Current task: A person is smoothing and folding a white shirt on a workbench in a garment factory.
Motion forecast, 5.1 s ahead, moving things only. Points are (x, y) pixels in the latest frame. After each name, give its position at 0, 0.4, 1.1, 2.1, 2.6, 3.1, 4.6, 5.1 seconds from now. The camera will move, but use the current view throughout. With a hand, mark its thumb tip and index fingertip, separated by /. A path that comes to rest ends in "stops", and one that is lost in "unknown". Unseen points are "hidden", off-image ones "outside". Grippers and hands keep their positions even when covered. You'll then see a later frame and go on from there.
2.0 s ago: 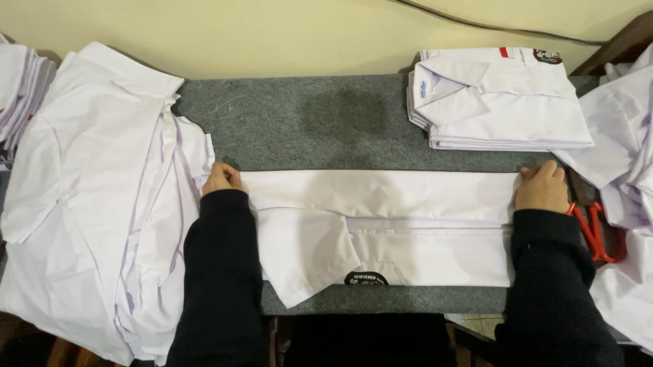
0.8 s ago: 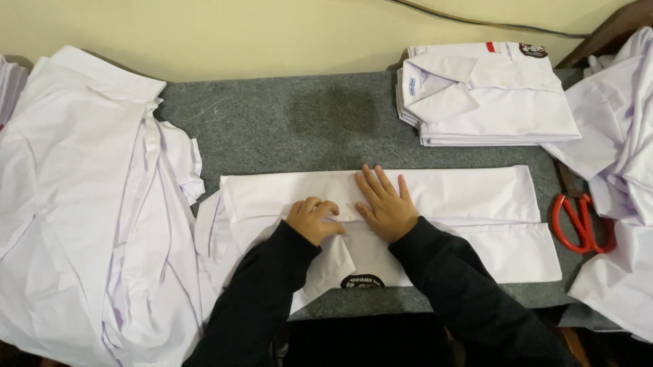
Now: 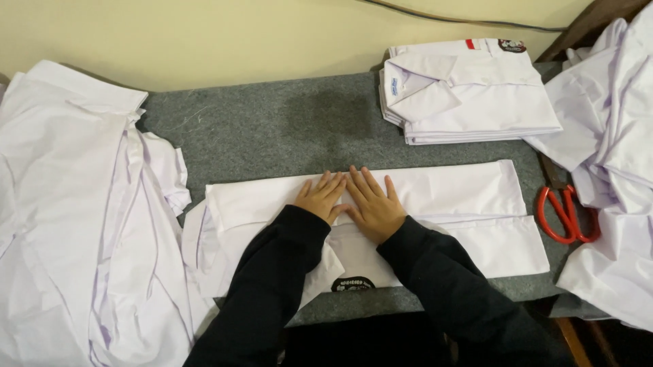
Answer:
right hand: (343, 207)/(345, 178) (351, 205)/(355, 176) (424, 189)/(434, 166) (503, 152)/(506, 153) (503, 155)/(509, 163) (487, 161)/(506, 138) (475, 226)/(482, 197) (517, 190)/(528, 180)

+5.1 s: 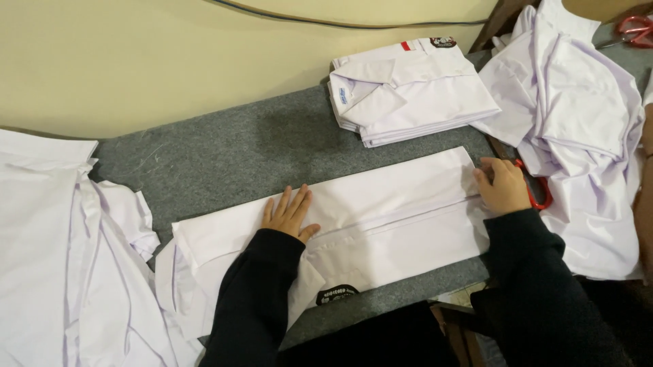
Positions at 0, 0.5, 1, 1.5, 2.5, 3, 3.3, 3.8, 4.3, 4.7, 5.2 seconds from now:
left hand: (318, 225)/(309, 194) (318, 225)/(309, 194) (318, 226)/(309, 196) (320, 226)/(310, 196) (318, 224)/(309, 196) (318, 226)/(309, 196) (318, 226)/(309, 197) (316, 228)/(309, 197) (349, 212)/(354, 187) (350, 218)/(353, 187) (350, 219)/(353, 189)
right hand: (475, 172)/(482, 161) (457, 163)/(469, 161) (457, 161)/(475, 156) (421, 195)/(430, 173) (420, 169)/(429, 152) (406, 191)/(413, 164) (421, 184)/(434, 154) (423, 190)/(428, 157) (360, 202)/(348, 177) (366, 204)/(359, 172) (418, 180)/(431, 149)

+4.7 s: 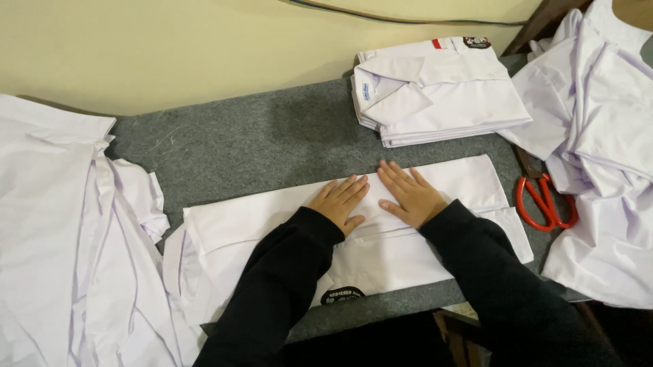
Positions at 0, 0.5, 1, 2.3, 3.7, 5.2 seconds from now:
white shirt with black badge: (349, 236) (350, 237) (347, 238) (364, 244) (361, 233) (363, 231)
left hand: (363, 219)/(369, 188) (363, 219)/(369, 189) (263, 231)/(244, 202) (154, 277)/(159, 276) (187, 215)/(190, 220) (187, 210)/(185, 216)
right hand: (381, 206)/(376, 172) (437, 186)/(454, 155) (436, 185)/(453, 155) (199, 207)/(196, 193) (181, 198)/(193, 201) (186, 189)/(193, 196)

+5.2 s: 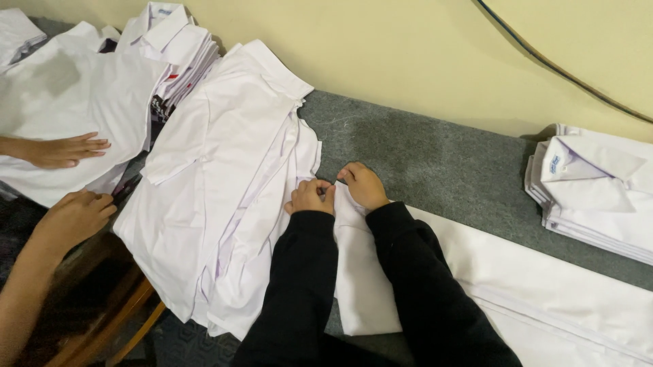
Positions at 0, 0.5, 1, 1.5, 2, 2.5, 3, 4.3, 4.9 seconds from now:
left hand: (334, 187)/(327, 190) (320, 176)/(320, 189) (337, 188)/(326, 194) (339, 180)/(330, 186) (314, 176)/(308, 181) (337, 228)/(325, 234) (333, 230)/(325, 234) (338, 213)/(327, 220) (330, 221)/(325, 222)
right hand: (342, 169)/(340, 177) (369, 181)/(369, 175) (373, 199)/(370, 192) (374, 197)/(371, 193) (374, 196)/(371, 193) (341, 182)/(341, 180) (339, 183)/(342, 184) (332, 182)/(343, 182) (332, 182)/(343, 182)

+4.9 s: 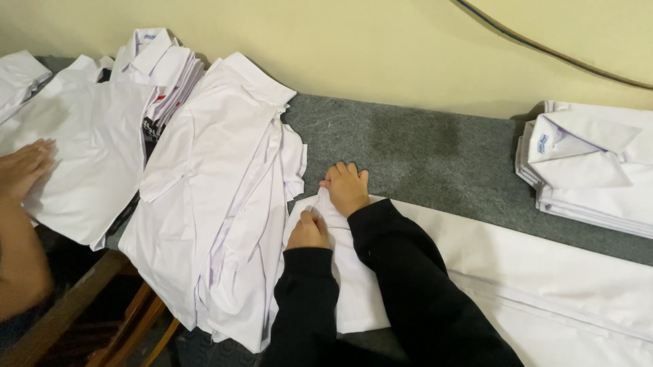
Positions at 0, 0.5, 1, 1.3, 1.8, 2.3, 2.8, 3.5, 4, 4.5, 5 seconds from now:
left hand: (319, 221)/(315, 222) (323, 220)/(327, 204) (324, 199)/(319, 191) (329, 183)/(315, 191) (323, 182)/(321, 181) (357, 217)/(351, 200) (363, 221)/(348, 196) (362, 224)/(348, 196) (364, 225)/(350, 198) (364, 225)/(349, 199) (363, 225)/(342, 194)
right hand: (320, 183)/(331, 182) (321, 183)/(329, 183) (329, 170)/(333, 171) (329, 168)/(334, 168) (332, 164)/(337, 166) (432, 109)/(418, 107) (404, 251)/(403, 220) (430, 254)/(425, 222) (528, 269)/(542, 238) (606, 287)/(650, 267) (607, 287)/outside

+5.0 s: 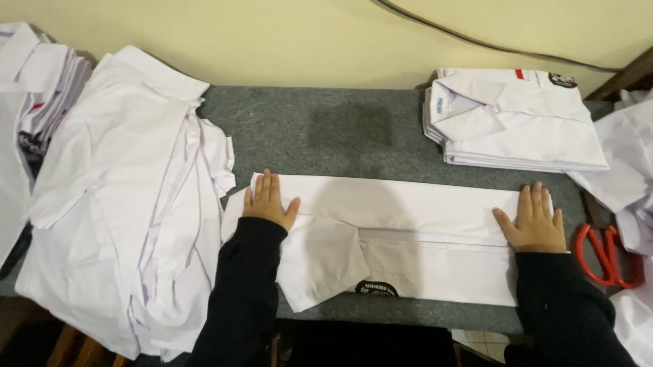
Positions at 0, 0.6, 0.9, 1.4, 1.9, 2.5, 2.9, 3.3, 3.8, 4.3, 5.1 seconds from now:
left hand: (297, 201)/(272, 175) (228, 240)/(238, 225) (247, 255)/(238, 248) (285, 283)/(290, 268) (275, 222)/(276, 219) (279, 201)/(274, 204) (277, 204)/(270, 194) (279, 205)/(280, 200) (275, 210)/(280, 194) (275, 208)/(276, 194) (271, 208)/(269, 205)
right hand: (496, 208)/(528, 186) (431, 226)/(427, 189) (367, 258)/(346, 246) (358, 254)/(340, 249) (357, 214)/(346, 205) (345, 197)/(354, 198) (349, 204)/(354, 187) (348, 200)/(351, 197) (349, 204)/(347, 195) (350, 201)/(347, 196) (353, 206)/(346, 197)

